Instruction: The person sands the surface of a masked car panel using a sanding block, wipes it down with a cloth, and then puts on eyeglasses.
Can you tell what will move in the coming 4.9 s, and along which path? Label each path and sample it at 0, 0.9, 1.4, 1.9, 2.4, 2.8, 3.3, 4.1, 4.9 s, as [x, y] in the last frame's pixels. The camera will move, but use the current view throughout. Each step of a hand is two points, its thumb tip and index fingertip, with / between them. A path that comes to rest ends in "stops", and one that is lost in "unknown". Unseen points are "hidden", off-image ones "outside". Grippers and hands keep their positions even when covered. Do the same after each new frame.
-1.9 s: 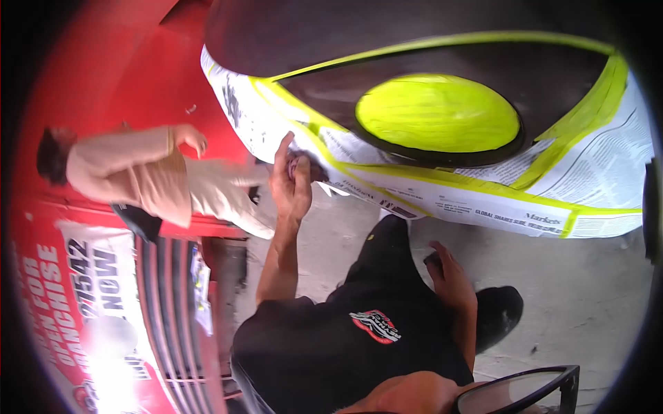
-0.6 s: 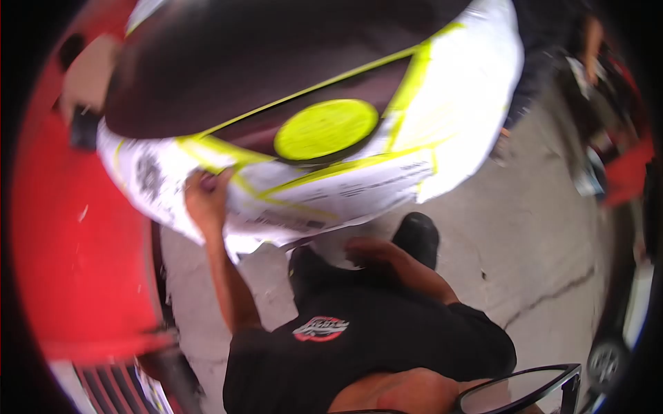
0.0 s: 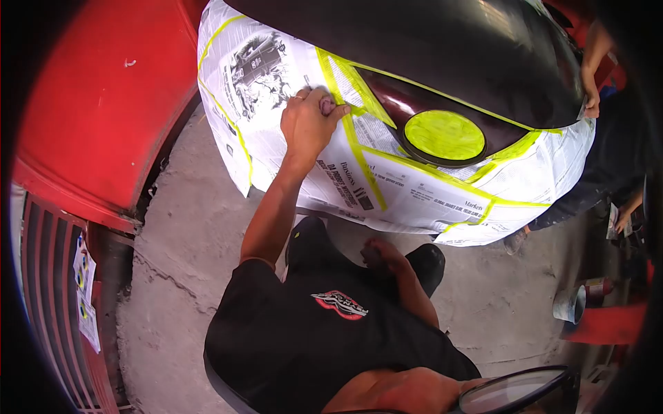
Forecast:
pink cloth: [326, 105] [330, 104] [333, 105] [336, 103] [289, 124] hidden hidden hidden [383, 82]
dark sanding block: [373, 259] [367, 255] [366, 255] [364, 260] [380, 254] [420, 204] [416, 118] [415, 123] [471, 210]
left hand: [348, 107]/[327, 103] [348, 110]/[326, 95] [346, 111]/[327, 101] [349, 109]/[328, 103] [312, 118]/[292, 114] [330, 223]/[324, 216] [349, 243]/[342, 240] [356, 237]/[348, 234] [385, 98]/[379, 72]
right hand: [370, 241]/[364, 240] [364, 240]/[357, 240] [363, 239]/[356, 240] [359, 244]/[353, 245] [381, 240]/[376, 235] [402, 211]/[414, 191] [403, 126]/[402, 107] [399, 125]/[395, 109] [455, 210]/[467, 197]

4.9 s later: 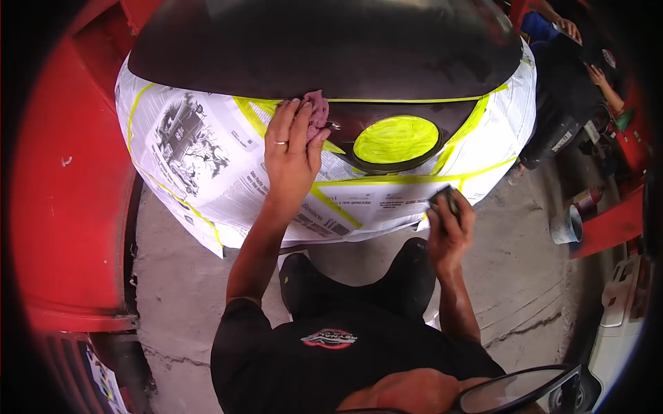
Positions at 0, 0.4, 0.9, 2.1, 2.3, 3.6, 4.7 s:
pink cloth: [315, 112] [352, 127] [326, 201] [407, 215] [341, 269] [333, 283] [342, 286]
dark sanding block: [445, 204] [461, 238] [455, 268] [438, 253] [401, 223] [364, 181] [362, 176]
left hand: [322, 127]/[307, 103] [360, 141]/[366, 116] [321, 204]/[312, 188] [397, 231]/[394, 220] [344, 271]/[340, 265] [331, 287]/[332, 283] [339, 291]/[339, 287]
right hand: [430, 209]/[438, 194] [451, 236]/[460, 226] [463, 252]/[460, 243] [440, 251]/[441, 240] [387, 232]/[399, 214] [349, 189]/[355, 171] [350, 191]/[357, 172]

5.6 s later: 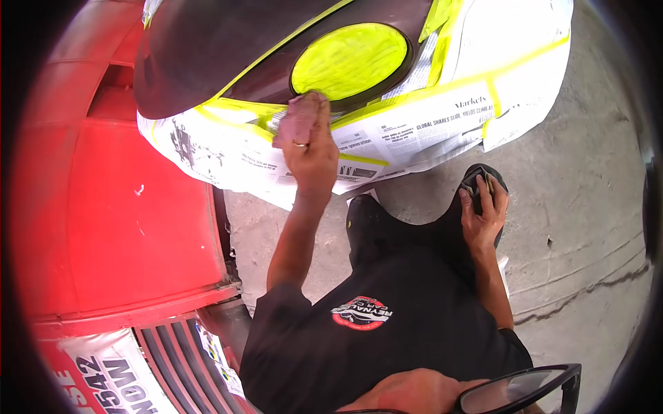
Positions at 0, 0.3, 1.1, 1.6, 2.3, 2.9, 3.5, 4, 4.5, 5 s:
pink cloth: [298, 119] [363, 121] [337, 116] [401, 67] [364, 218] [378, 214] [382, 220] stops
dark sanding block: [476, 189] [476, 188] [489, 197] [501, 198] [432, 65] [433, 61] [426, 45] [427, 50] [430, 54] [433, 57]
left hand: [328, 111]/[330, 98] [374, 136]/[382, 122] [367, 129]/[363, 114] [421, 97]/[427, 72] [361, 218]/[363, 213] [371, 216]/[373, 211] [378, 221]/[380, 218] [377, 222]/[377, 218] stops
right hand: [464, 189]/[478, 172] [463, 189]/[476, 174] [486, 196]/[497, 183] [494, 194]/[507, 183] [411, 63]/[414, 47] [414, 55]/[412, 41] [405, 49]/[403, 32] [408, 52]/[405, 36] [413, 53]/[409, 40] [416, 57]/[411, 43]

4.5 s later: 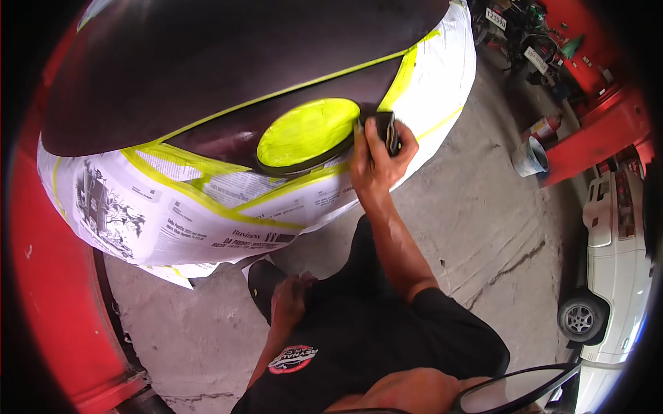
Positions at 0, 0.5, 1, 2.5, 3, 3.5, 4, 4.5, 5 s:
pink cloth: [307, 279] [307, 279] [309, 278] [311, 282] [341, 208] [349, 123] [361, 157] [335, 76] [336, 95]
dark sanding block: [379, 131] [379, 134] [379, 135] [379, 134] [412, 225] [409, 226] [409, 233] [393, 243] [394, 245]
left hand: [302, 282]/[301, 280] [301, 280]/[304, 279] [303, 278]/[305, 278] [309, 282]/[309, 282] [337, 215]/[338, 205] [367, 140]/[377, 121] [341, 159]/[356, 139] [346, 89]/[358, 75] [386, 97]/[399, 80]
right hand: [361, 128]/[368, 119] [360, 132]/[367, 121] [361, 132]/[367, 122] [360, 129]/[368, 119] [400, 224]/[408, 215] [396, 227]/[405, 219] [398, 234]/[406, 225] [382, 246]/[390, 235] [383, 246]/[390, 237]

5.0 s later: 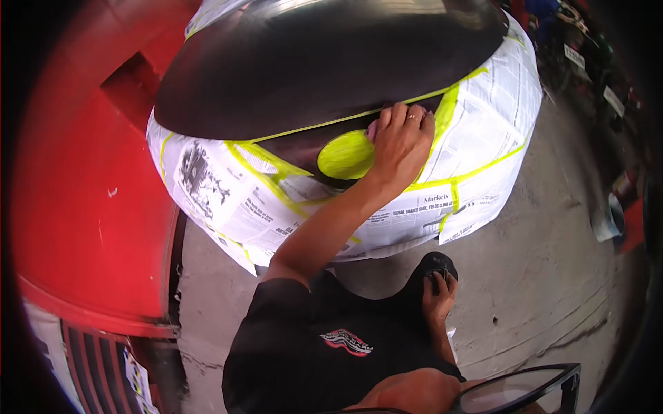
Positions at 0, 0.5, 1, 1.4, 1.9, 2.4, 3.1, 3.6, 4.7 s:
pink cloth: [377, 126] [315, 263] [306, 195] [247, 97] [275, 67] [275, 76] [275, 74] [190, 98] [170, 73]
dark sanding block: [437, 279] [436, 292] [434, 304] [429, 353] [415, 403] [477, 271] [468, 306] hidden [186, 297]
left hand: [418, 130]/[430, 115] [311, 251]/[312, 243] [297, 204]/[300, 193] [251, 104]/[228, 90] [280, 76]/[272, 54] [277, 78]/[264, 65] [281, 87]/[272, 64] [190, 106]/[188, 93] [170, 76]/[172, 67]
right hand: [426, 278]/[435, 271] [425, 279]/[429, 272] [425, 309]/[429, 298] [419, 361]/[425, 345] [407, 402]/[415, 392] [468, 269]/[473, 263] [452, 304]/[460, 298] [300, 340]/[325, 355] [187, 283]/[197, 294]

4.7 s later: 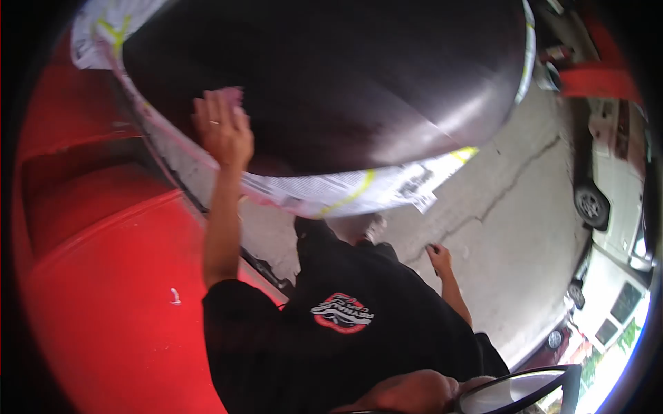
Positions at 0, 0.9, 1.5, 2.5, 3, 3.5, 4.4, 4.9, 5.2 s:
pink cloth: [230, 99] [214, 95] [141, 57] [140, 56] [142, 52] [143, 54] [320, 136] [182, 74] [181, 78]
dark sanding block: [432, 249] [417, 230] [273, 96] [157, 42] [155, 36] [171, 31] [405, 106] [199, 25] [318, 74]
left hand: [238, 104]/[220, 88] [220, 106]/[212, 88] [141, 55]/[134, 52] [140, 55]/[134, 51] [143, 52]/[136, 50] [143, 53]/[136, 49] [352, 136]/[353, 105] [187, 79]/[179, 64] [183, 79]/[180, 68]
right hand: [427, 243]/[430, 243] [405, 217]/[414, 220] [278, 110]/[263, 91] [167, 46]/[152, 39] [163, 38]/[154, 31] [176, 41]/[166, 32] [397, 114]/[404, 95] [200, 37]/[190, 27] [324, 85]/[305, 66]

